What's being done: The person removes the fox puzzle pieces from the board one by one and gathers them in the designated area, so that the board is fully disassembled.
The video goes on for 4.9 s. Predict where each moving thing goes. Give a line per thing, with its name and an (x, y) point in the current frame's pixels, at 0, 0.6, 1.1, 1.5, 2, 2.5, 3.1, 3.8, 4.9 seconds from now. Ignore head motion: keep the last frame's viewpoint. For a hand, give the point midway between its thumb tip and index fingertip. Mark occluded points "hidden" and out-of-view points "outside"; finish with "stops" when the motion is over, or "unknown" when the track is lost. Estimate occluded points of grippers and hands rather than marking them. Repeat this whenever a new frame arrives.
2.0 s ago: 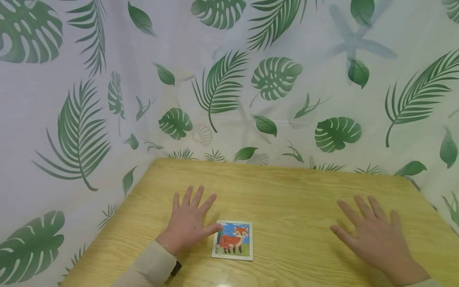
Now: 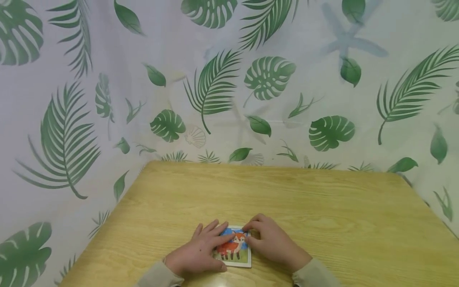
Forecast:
puzzle piece with fox head: (243, 234) (242, 235) (242, 234) (242, 234) (242, 233) (243, 231) (269, 229) (319, 222) (327, 223)
right hand: (249, 227) (250, 230) (247, 228) (247, 227) (246, 225) (249, 222) (272, 218) (316, 212) (323, 212)

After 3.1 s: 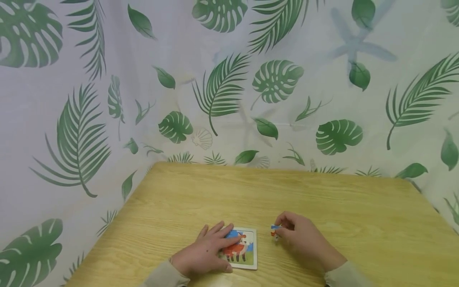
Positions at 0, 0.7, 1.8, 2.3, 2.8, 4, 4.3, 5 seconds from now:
puzzle piece with fox head: (275, 231) (326, 226) (335, 227) (335, 227) (335, 227) (332, 227) (333, 227) (335, 229)
right hand: (279, 221) (323, 215) (330, 216) (330, 217) (329, 218) (326, 214) (314, 217) (281, 222)

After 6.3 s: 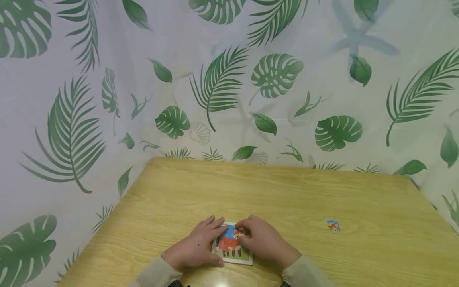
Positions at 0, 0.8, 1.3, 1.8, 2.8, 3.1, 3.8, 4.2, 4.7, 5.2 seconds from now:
blue puzzle piece with fox ear: (233, 230) (233, 230) (234, 229) (233, 230) (267, 221) (282, 219) (309, 219) (308, 221) stops
right hand: (242, 225) (241, 226) (242, 222) (241, 223) (273, 213) (285, 210) (307, 210) stops

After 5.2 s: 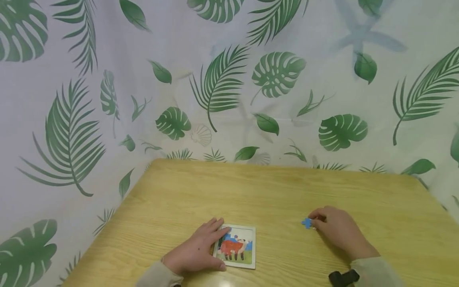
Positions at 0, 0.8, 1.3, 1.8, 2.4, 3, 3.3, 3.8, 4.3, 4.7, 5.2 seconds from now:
right hand: (310, 215) (305, 210) (290, 213) (273, 216) (249, 222) (238, 226) (238, 228) (236, 228) stops

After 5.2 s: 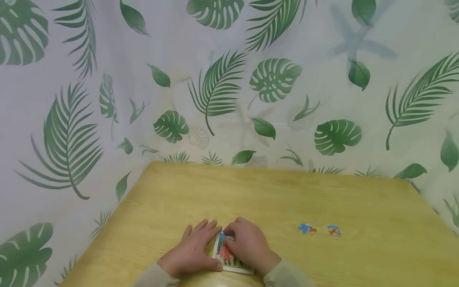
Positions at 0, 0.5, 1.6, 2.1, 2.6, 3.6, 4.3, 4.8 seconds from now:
puzzle piece with sky and treetop: (224, 237) (224, 237) (225, 233) (262, 226) (282, 220) stops
right hand: (232, 229) (232, 230) (232, 223) (265, 216) (282, 212) stops

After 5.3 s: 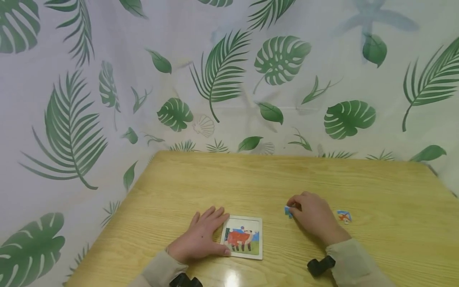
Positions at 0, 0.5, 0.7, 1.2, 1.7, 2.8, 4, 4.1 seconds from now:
right hand: (290, 203) (285, 200) (280, 202) (268, 216) (258, 229) stops

